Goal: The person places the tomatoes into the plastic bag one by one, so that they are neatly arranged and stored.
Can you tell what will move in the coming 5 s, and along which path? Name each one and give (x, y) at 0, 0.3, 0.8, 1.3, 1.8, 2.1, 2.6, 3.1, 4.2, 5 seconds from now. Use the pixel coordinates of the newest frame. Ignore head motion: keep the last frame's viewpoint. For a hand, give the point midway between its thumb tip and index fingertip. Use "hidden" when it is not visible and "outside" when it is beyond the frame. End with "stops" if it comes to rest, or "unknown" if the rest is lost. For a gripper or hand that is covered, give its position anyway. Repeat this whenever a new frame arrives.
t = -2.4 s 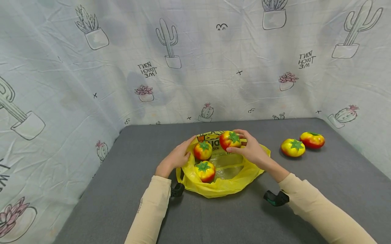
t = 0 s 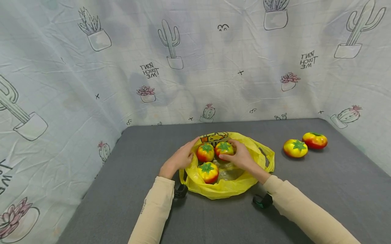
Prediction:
right hand: (223, 148) (227, 146) (235, 143) (246, 140) (261, 137) (273, 138) (298, 139) (307, 142) (303, 143) (297, 143)

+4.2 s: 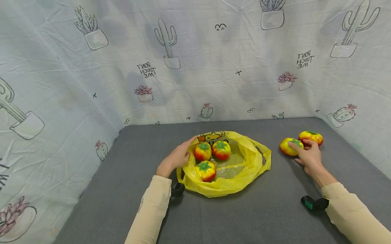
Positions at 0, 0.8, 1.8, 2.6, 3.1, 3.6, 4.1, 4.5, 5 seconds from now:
yellow and red tomato: (291, 147) (291, 146) (287, 143) (268, 141) (261, 144) (251, 149) (242, 154) (237, 161) (232, 165)
right hand: (299, 142) (293, 142) (289, 139) (270, 137) (262, 141) (252, 146) (242, 153) (235, 158) (230, 162)

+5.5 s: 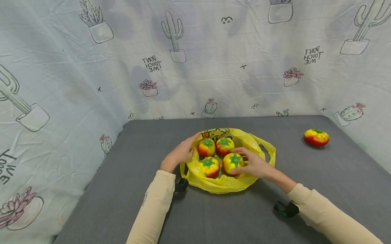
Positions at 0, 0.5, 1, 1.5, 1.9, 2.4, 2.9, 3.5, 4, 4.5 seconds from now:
right hand: (230, 162) (227, 163) (227, 162) (230, 160) (237, 152) (258, 138) (278, 134) (309, 136) (324, 139) (329, 141)

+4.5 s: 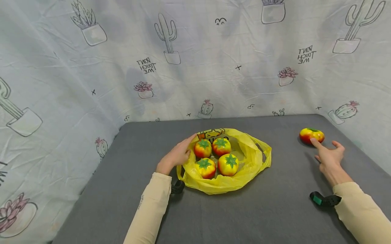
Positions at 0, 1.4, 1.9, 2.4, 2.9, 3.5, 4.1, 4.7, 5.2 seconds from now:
yellow and red tomato: (312, 136) (311, 136) (312, 136) (312, 136) (312, 136) (312, 133) (305, 126) (296, 125) (291, 127)
right hand: (324, 139) (317, 133) (316, 131) (316, 132) (317, 133) (317, 129) (309, 123) (300, 123) (295, 125)

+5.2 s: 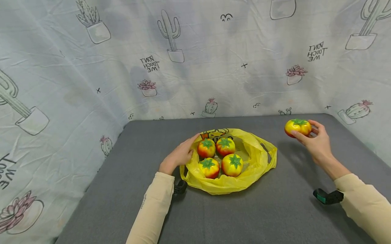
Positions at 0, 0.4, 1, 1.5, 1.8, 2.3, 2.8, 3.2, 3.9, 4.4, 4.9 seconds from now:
yellow and red tomato: (298, 128) (294, 130) (286, 130) (280, 132) (275, 135) (269, 138) (258, 144) (252, 147) (247, 150) (246, 151) (245, 155)
right hand: (303, 125) (298, 127) (289, 127) (283, 130) (278, 132) (272, 135) (261, 141) (255, 146) (248, 150) (247, 150) (244, 154)

